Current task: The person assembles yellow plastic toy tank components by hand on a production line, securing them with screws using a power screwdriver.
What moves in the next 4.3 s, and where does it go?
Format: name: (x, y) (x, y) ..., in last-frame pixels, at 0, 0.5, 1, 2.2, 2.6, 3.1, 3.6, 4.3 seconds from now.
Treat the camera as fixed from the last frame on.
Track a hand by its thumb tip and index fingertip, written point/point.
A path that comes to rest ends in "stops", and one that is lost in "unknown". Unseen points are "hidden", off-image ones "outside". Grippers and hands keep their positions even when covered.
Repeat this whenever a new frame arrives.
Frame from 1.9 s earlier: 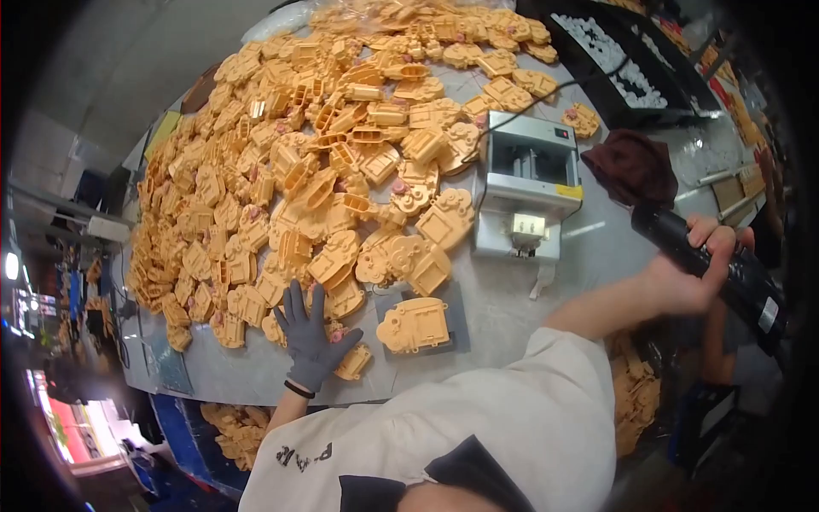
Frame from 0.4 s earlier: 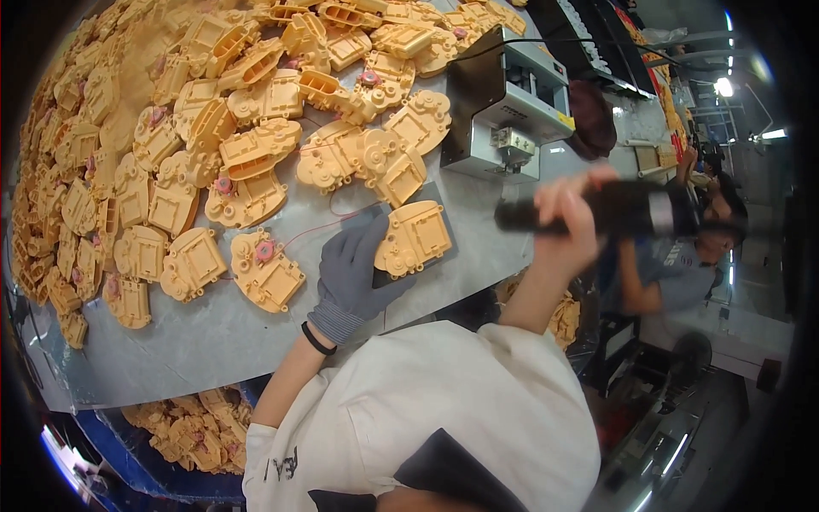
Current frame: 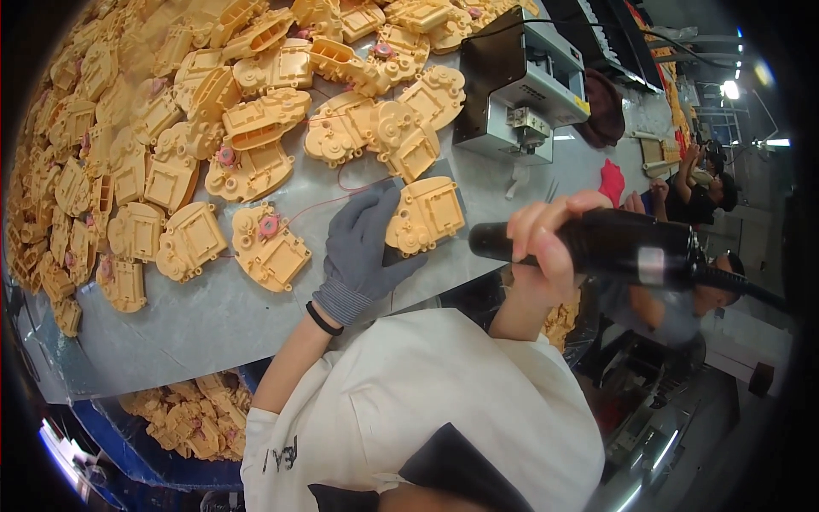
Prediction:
black power screwdriver: (595, 246) (582, 239) (569, 251) (587, 233) (535, 163) (525, 169) (522, 197) (591, 226)
left hand: (417, 252)/(393, 189) (416, 253)/(397, 191) (411, 256)/(393, 194) (415, 256)/(392, 189) (418, 257)/(391, 190) (420, 260)/(398, 192) (427, 257)/(387, 185) (152, 430)/(130, 429)
right hand: (546, 243)/(578, 191) (524, 219)/(564, 200) (498, 231)/(547, 211) (531, 225)/(577, 143) (461, 159)/(489, 114) (456, 168)/(498, 120) (449, 178)/(505, 146) (594, 205)/(604, 186)

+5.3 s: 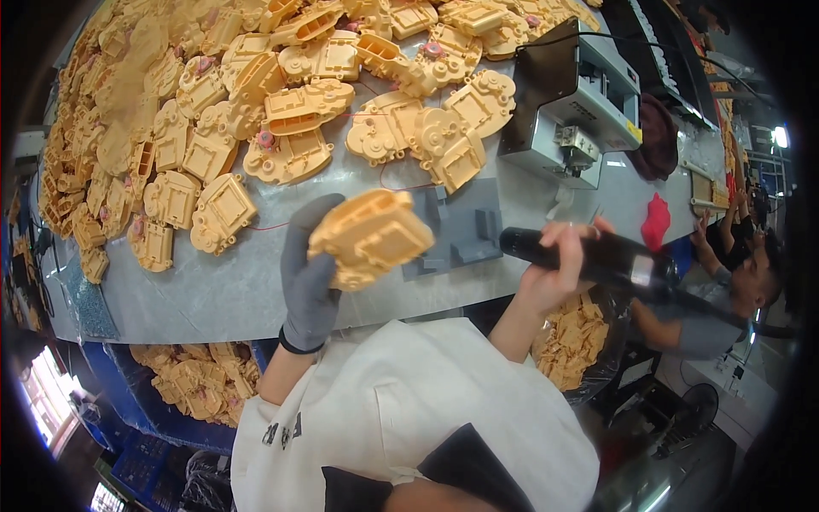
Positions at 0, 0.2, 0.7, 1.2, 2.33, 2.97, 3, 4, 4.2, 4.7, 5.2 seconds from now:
black power screwdriver: (595, 259) (592, 260) (588, 261) (614, 284) (651, 218) (668, 196) (668, 195) (649, 262) (646, 280) (654, 294) (678, 359)
yellow plastic tank gearbox: (371, 238) (462, 231) (457, 228) (458, 228) (449, 226) (445, 224) (444, 224) (448, 223) (444, 224) stops
left hand: (337, 252)/(344, 200) (447, 244)/(440, 201) (432, 217)/(453, 189) (447, 262)/(468, 206) (440, 255)/(428, 189) (438, 259)/(425, 192) (439, 259)/(425, 192) (438, 259)/(425, 193) (435, 258)/(419, 192) (441, 267)/(421, 196) (566, 294)/(586, 258)
right hand: (570, 230)/(600, 216) (563, 235)/(595, 217) (560, 233)/(592, 216) (608, 261)/(633, 248) (635, 184)/(662, 162) (654, 155)/(682, 153) (655, 155)/(682, 153) (635, 235)/(657, 227) (631, 252)/(653, 249) (647, 264)/(670, 263) (694, 349)/(710, 348)

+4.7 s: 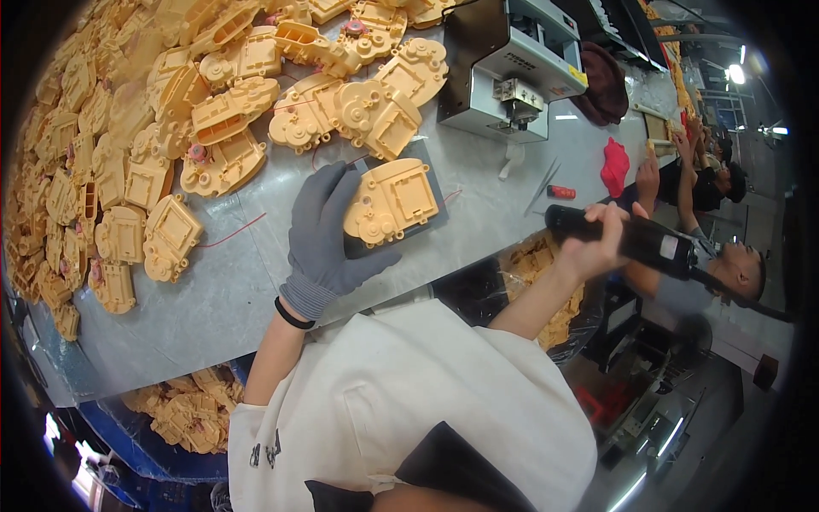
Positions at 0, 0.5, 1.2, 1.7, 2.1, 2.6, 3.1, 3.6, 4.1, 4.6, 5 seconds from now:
black power screwdriver: (624, 237) (663, 298) (628, 277) (587, 280) (571, 279) (511, 296) (477, 284) (546, 263) (611, 153) (533, 202) (504, 148)
metal tweezers: (543, 187) (545, 179) (503, 222) (488, 224) stops
left hand: (396, 247)/(360, 179) (533, 252)/(548, 213) (467, 311)/(492, 278) (421, 294)/(415, 275) (409, 292)/(399, 275) (384, 252)/(370, 185) (381, 246)/(373, 190) (392, 246)/(378, 188) (390, 243)/(368, 187) (390, 247)/(362, 186) (389, 249)/(363, 186)
right hand: (612, 208)/(637, 203) (678, 286)/(694, 283) (651, 284)/(671, 248) (627, 297)/(653, 229) (605, 307)/(639, 222) (456, 298)/(525, 244) (394, 275)/(431, 239) (478, 259)/(524, 217) (585, 125)/(616, 105) (443, 182)/(501, 106) (392, 146)/(433, 101)

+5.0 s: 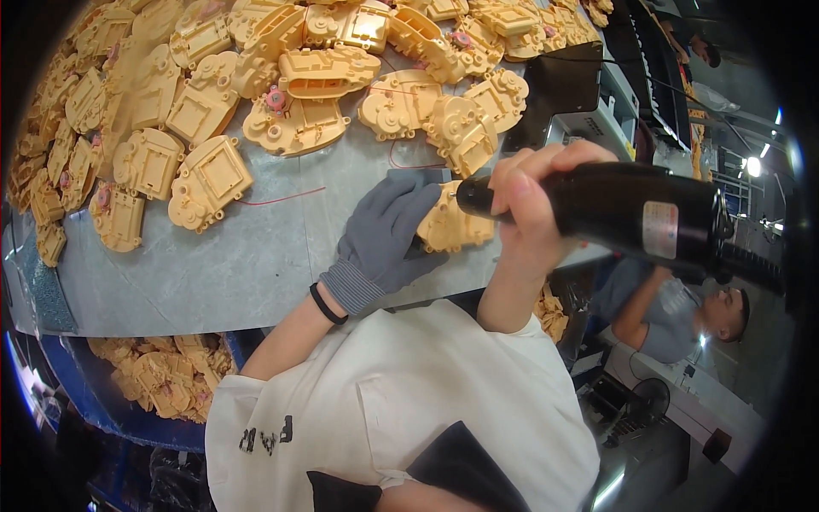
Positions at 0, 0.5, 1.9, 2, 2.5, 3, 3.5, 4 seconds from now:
black power screwdriver: (601, 207) (629, 247) (609, 288) (607, 286) (604, 275) (618, 272) (590, 276) (572, 254)
yellow plastic tank gearbox: (452, 219) (455, 217) (456, 217) (457, 215) (459, 215) (115, 359) hidden hidden
yellow plastic tank gearbox: (209, 183) (209, 183) (209, 183) (209, 183) (209, 183) (209, 183) (225, 170) (314, 233)
left hand: (434, 255)/(438, 191) (434, 248)/(439, 193) (435, 251)/(440, 196) (433, 252)/(440, 196) (460, 245)/(446, 175) (125, 369)/(100, 368) (247, 192)/(219, 130) (333, 245)/(342, 194)
right hand: (511, 173)/(560, 151) (567, 216)/(617, 178) (548, 260)/(590, 238) (544, 261)/(587, 239) (579, 263)/(613, 231) (630, 265)/(642, 246) (582, 254)/(605, 238) (552, 233)/(576, 217)

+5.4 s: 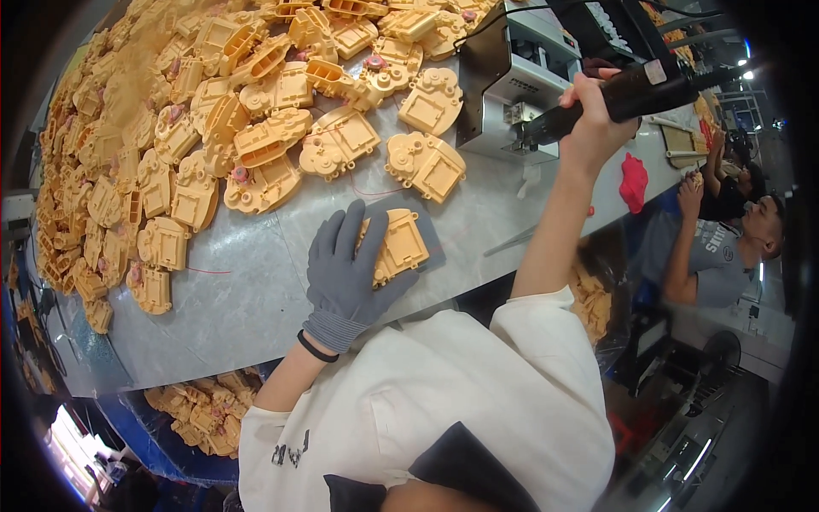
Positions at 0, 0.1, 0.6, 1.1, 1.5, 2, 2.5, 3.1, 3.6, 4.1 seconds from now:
black power screwdriver: (614, 100) (606, 103) (561, 282) (521, 266) (549, 254) (603, 140) (492, 301) (461, 306) (636, 105) (639, 131)
left hand: (407, 273)/(381, 219) (409, 270)/(379, 216) (406, 275)/(389, 204) (396, 284)/(378, 220) (391, 281)/(373, 224) (389, 279)/(374, 221) (392, 282)/(378, 219) (392, 282)/(383, 220) unknown
right hand: (579, 79)/(597, 74) (573, 90)/(593, 82) (506, 279)/(549, 229) (458, 258)/(494, 220) (502, 246)/(546, 189) (565, 119)/(592, 102) (422, 309)/(456, 266) (378, 302)/(398, 271) (614, 79)/(640, 79) (594, 92)/(618, 88)

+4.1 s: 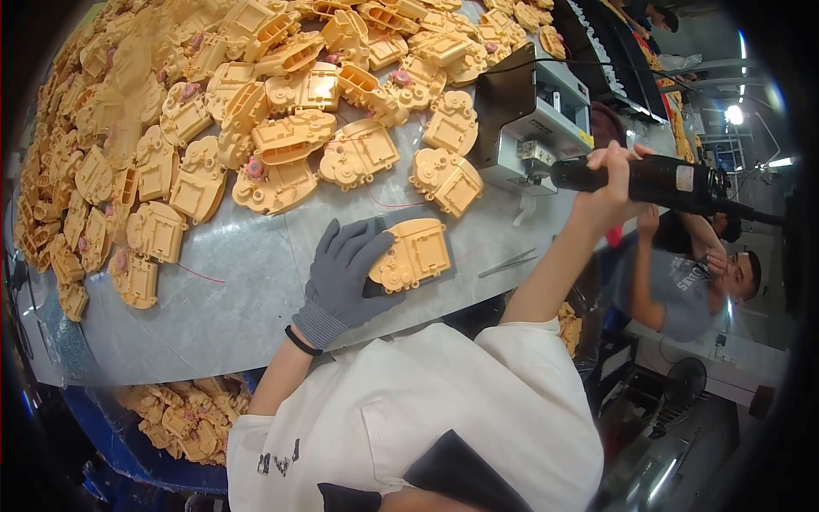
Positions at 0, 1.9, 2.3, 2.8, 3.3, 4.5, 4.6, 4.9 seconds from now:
black power screwdriver: (640, 179) (629, 262) (597, 272) (596, 278) (591, 275) (638, 174) (628, 164) (610, 224)
yellow plastic tank gearbox: (447, 180) (447, 180) (447, 180) (395, 220) (404, 253) (406, 250) (405, 250) (414, 235)
right hand: (607, 141)/(627, 140) (643, 252)/(659, 228) (603, 257)/(616, 241) (599, 263)/(612, 248) (588, 258)/(604, 241) (610, 141)/(630, 136) (600, 135)/(620, 131) (580, 205)/(606, 181)

